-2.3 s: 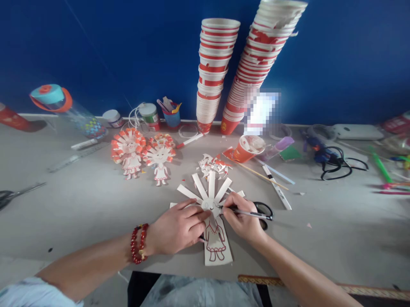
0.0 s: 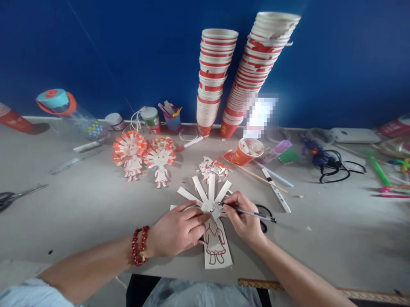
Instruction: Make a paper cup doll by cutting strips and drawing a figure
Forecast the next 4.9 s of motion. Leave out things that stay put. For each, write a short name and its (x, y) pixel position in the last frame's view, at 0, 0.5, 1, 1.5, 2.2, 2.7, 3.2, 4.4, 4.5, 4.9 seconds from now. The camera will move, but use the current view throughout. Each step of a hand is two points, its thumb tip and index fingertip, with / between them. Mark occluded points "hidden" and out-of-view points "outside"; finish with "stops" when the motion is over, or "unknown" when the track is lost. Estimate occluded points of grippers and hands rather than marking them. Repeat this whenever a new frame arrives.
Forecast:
thin black pen: (247, 211) (255, 223) (242, 237) (233, 243) (260, 254) (206, 167) hidden (194, 176) stops
white marker with black tip: (276, 190) (276, 190) (276, 190) (276, 190) (276, 190) (276, 190) (351, 212) (397, 246) (283, 213) (234, 211)
left hand: (205, 242)/(204, 231) (204, 238)/(206, 228) (204, 227)/(200, 224) (205, 232)/(197, 230) (249, 280)/(229, 250) (198, 171)/(192, 172) (206, 193)/(207, 191) (195, 229)/(179, 225) (198, 227)/(186, 222) (202, 239)/(203, 229)
right hand: (227, 205)/(228, 209) (232, 211)/(231, 208) (225, 234)/(221, 233) (213, 246)/(207, 242) (250, 246)/(230, 251) (287, 188)/(294, 195) (373, 218)/(369, 216) (348, 221)/(344, 240) (259, 208)/(259, 211) (220, 212)/(217, 211)

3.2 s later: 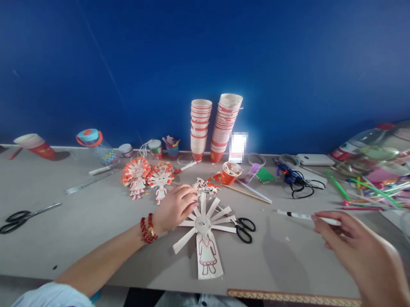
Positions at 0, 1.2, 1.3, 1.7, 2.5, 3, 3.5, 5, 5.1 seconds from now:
white marker with black tip: (307, 217) (297, 219) (250, 214) (222, 222) (225, 228) stops
left hand: (197, 203)/(198, 202) (188, 229)/(176, 232) (191, 232)/(181, 230) (195, 248)/(196, 239) stops
right hand: (315, 217)/(317, 218) (268, 204)/(271, 218) (231, 208)/(233, 212) (209, 221)/(207, 221) (211, 224)/(209, 227) stops

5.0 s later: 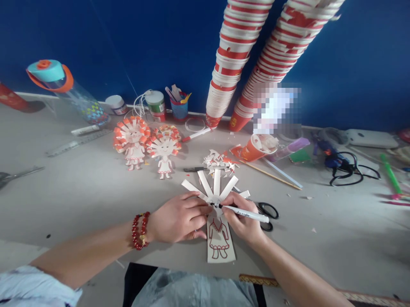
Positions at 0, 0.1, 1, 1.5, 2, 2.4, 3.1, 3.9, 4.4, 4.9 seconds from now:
white marker with black tip: (243, 213) (243, 213) (243, 214) (251, 212) (256, 216) (253, 215) stops
right hand: (226, 208)/(224, 211) (226, 208)/(224, 211) (227, 208)/(225, 211) (231, 203)/(229, 204) (235, 208)/(237, 212) stops

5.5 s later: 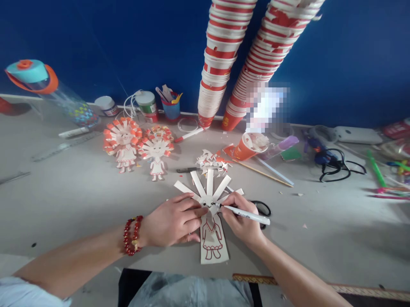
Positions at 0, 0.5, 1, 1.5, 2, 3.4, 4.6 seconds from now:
white marker with black tip: (245, 214) (243, 214) (243, 214) (243, 215) (246, 214) (255, 209) (234, 262)
left hand: (200, 241)/(198, 225) (201, 240)/(198, 225) (201, 240)/(198, 225) (201, 239)/(199, 225) (201, 240)/(199, 226) (202, 240)/(199, 231) (209, 288)/(201, 242)
right hand: (226, 208)/(227, 212) (225, 208)/(226, 213) (224, 208)/(226, 212) (224, 207)/(226, 213) (225, 207)/(227, 211) (232, 203)/(234, 206) (211, 265)/(204, 262)

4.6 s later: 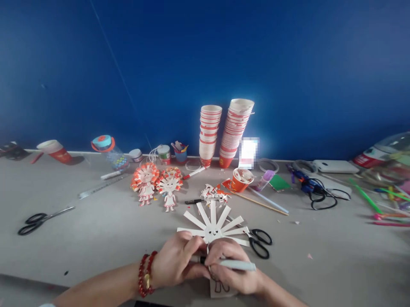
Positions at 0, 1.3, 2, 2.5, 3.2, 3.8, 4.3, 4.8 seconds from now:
thin black pen: (199, 201) (206, 199) (219, 211) (232, 229) (257, 221) (234, 227) stops
white marker with black tip: (229, 263) (248, 215) hidden hidden hidden (241, 217) stops
left hand: (212, 283)/(206, 254) (199, 204)/(198, 202) (206, 221)/(207, 216) (213, 232)/(207, 232) (198, 245)/(189, 243) (208, 267)/(204, 256) stops
right hand: (213, 268)/(209, 271) (241, 217)/(233, 210) (243, 231)/(238, 217) (219, 221)/(223, 227) (235, 214)/(235, 216) (217, 227)/(217, 230) stops

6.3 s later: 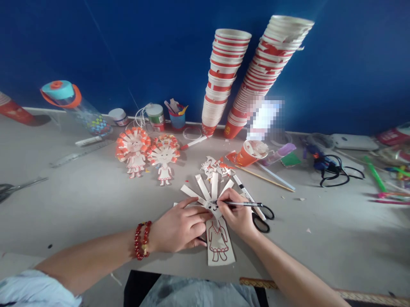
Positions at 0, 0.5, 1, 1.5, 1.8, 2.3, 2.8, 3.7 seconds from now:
right hand: (221, 201)/(222, 206) (220, 201)/(220, 206) (221, 202)/(221, 207) (222, 201)/(223, 207) (222, 201)/(223, 206) (222, 200)/(222, 205) (221, 202)/(223, 207) (225, 195)/(223, 194)

